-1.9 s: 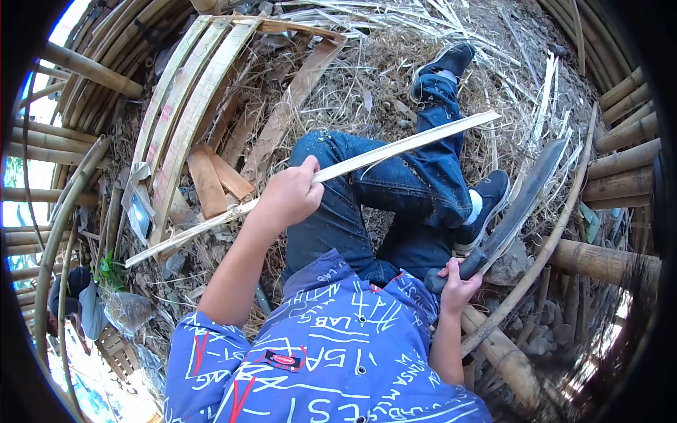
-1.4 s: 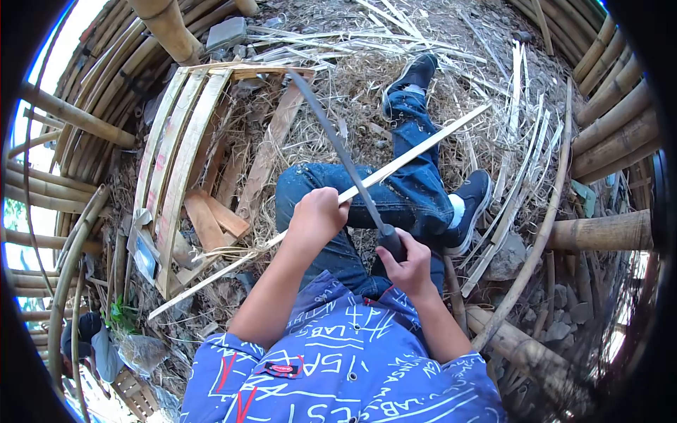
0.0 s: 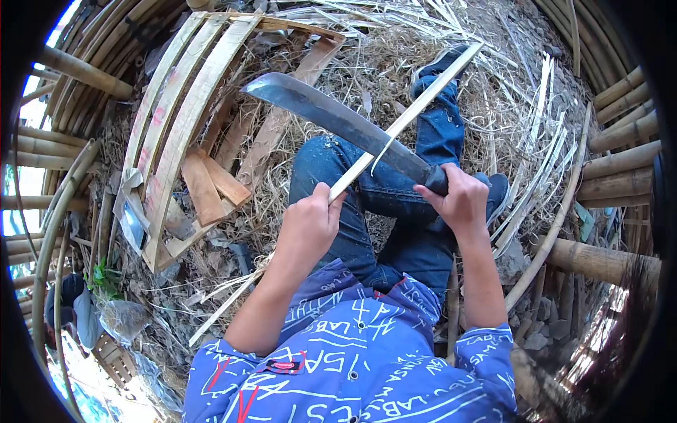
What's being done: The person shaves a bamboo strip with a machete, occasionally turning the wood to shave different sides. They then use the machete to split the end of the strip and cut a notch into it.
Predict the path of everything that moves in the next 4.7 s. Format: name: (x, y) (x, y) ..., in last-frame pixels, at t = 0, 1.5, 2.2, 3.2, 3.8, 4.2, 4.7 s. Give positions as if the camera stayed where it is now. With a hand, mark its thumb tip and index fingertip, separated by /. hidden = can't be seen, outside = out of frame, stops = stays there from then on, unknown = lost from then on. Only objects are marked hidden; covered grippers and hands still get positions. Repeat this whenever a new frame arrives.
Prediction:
long pale bamboo strip: (338, 189) (342, 186) (343, 181) (352, 171) (357, 175) (353, 176) (344, 175)
machete with black handle: (354, 129) (353, 113) (359, 105) (376, 81) (394, 66) (384, 94) (372, 109)
left hand: (340, 192)/(325, 201) (341, 191)/(328, 197) (342, 188)/(327, 195) (352, 180)/(338, 188) (357, 180)/(345, 187) (351, 180)/(339, 189) (341, 181)/(329, 191)
right hand: (414, 185)/(443, 169) (418, 170)/(452, 156) (416, 162)/(451, 150) (439, 154)/(473, 150) (439, 164)/(440, 189) (447, 156)/(480, 154) (427, 155)/(460, 150)

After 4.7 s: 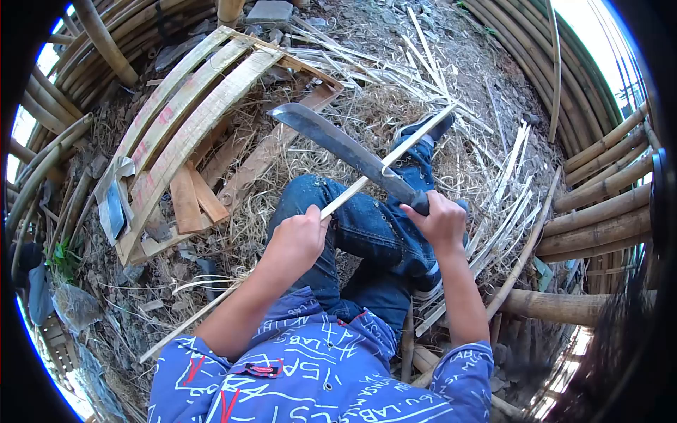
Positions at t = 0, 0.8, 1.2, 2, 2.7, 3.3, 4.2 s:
long pale bamboo strip: (328, 210) (331, 196) stops
machete with black handle: (360, 159) (362, 145) (364, 149) (328, 159) (359, 152) (372, 154) (365, 157)
left hand: (325, 215)/(313, 222) (328, 200)/(317, 207) (329, 199)/(318, 205) (328, 198)/(312, 199) stops
right hand: (399, 204)/(428, 202) (384, 196)/(407, 207) (383, 198)/(408, 211) (361, 206)/(385, 212) (390, 195)/(417, 200) (402, 187)/(399, 219) (392, 202)/(412, 210)

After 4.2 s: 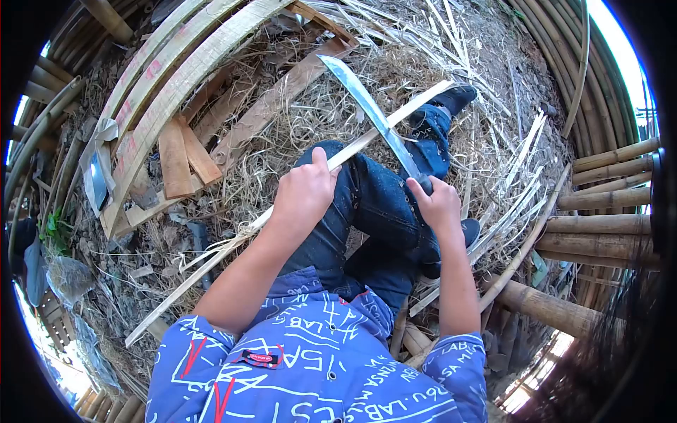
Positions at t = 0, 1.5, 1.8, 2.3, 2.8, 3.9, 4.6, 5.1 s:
long pale bamboo strip: (334, 162) (322, 167) stops
machete with black handle: (381, 123) (380, 103) (339, 135) (382, 102) (388, 103) (391, 92) (380, 91) (396, 92)
left hand: (336, 165)/(316, 164) (329, 166)/(307, 179) (326, 159)/(308, 173) (325, 162)/(307, 174) (324, 163)/(307, 173) (322, 166)/(306, 173) stops
right hand: (407, 178)/(426, 188) (396, 160)/(419, 180) (374, 188)/(403, 198) (410, 154)/(436, 166) (405, 158)/(410, 186) (409, 147)/(416, 176) (409, 140)/(436, 150) (413, 145)/(412, 175)

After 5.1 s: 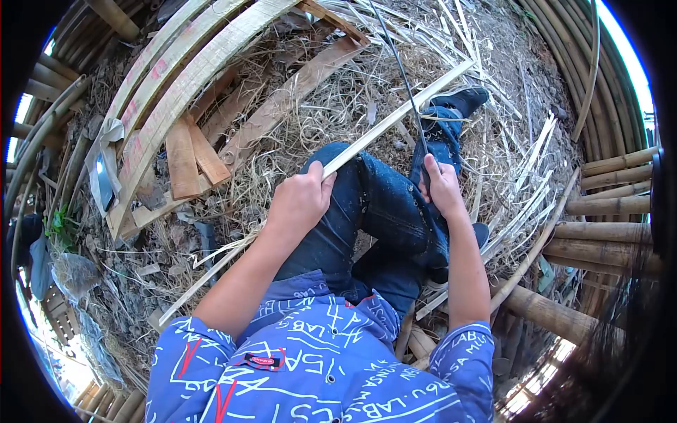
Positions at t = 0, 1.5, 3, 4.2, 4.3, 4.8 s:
machete with black handle: (409, 95) (400, 96) (407, 89) (392, 100) (362, 118) (419, 80)
right hand: (426, 151)/(424, 181) (419, 166)/(439, 179) (435, 141)/(463, 153) (415, 158)/(439, 169) (402, 169)/(432, 175) (434, 141)/(452, 157)

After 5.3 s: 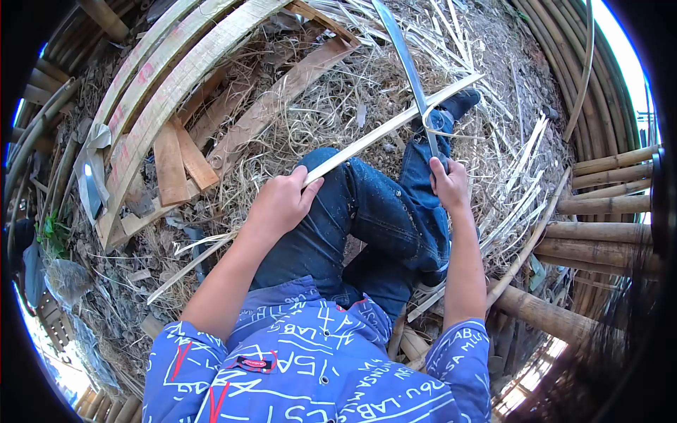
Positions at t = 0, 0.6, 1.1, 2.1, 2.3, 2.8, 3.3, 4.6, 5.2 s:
long pale bamboo strip: (317, 172) (316, 173) (315, 175) (319, 168) (318, 167) (323, 164) (320, 165) (330, 169) (342, 185)
machete with black handle: (417, 89) (413, 90) (417, 89) (417, 92) (384, 115) (438, 76) (426, 99) (477, 152) (415, 136)
left hand: (319, 177)/(301, 182) (320, 176)/(301, 181) (318, 176)/(301, 183) (318, 173)/(301, 181) (319, 173)/(301, 181) (319, 172)/(304, 180) (318, 172)/(302, 180) (304, 203)/(278, 210) (309, 227)/(288, 230)
right hand: (429, 154)/(435, 177) (424, 153)/(431, 172) (430, 159)/(454, 166) (427, 160)/(440, 176) (412, 177)/(436, 187) (452, 137)/(464, 156) (436, 160)/(435, 185) (451, 211)/(432, 228) (428, 217)/(438, 225)

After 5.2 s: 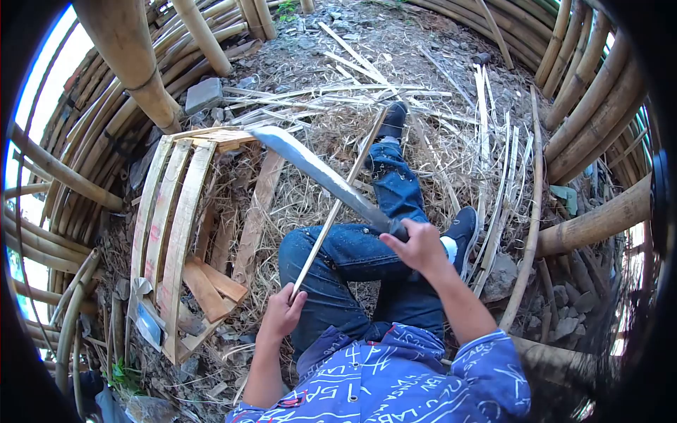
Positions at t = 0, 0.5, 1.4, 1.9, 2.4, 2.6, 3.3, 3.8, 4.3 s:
long pale bamboo strip: (315, 250) (285, 255) (309, 254) (300, 271) (297, 272) (297, 271) (302, 267) (304, 266) (299, 246)
machete with black handle: (336, 186) (465, 113) (297, 221) (306, 207) (315, 191) (324, 188) (350, 173) (410, 133) (510, 138)
left hand: (306, 290)/(295, 298) (281, 300)/(279, 309) (307, 270)/(295, 282) (306, 266)/(294, 278) (306, 266)/(295, 276) (305, 265)/(294, 275) (307, 268)/(295, 276) (300, 271)/(291, 279) (301, 253)/(290, 266)
right hand: (381, 235)/(403, 235) (467, 154)/(472, 176) (345, 253)/(372, 249) (348, 237)/(374, 232) (358, 219)/(384, 209) (367, 213)/(392, 202) (392, 198)/(416, 188) (448, 160)/(464, 163) (500, 157)/(502, 181)

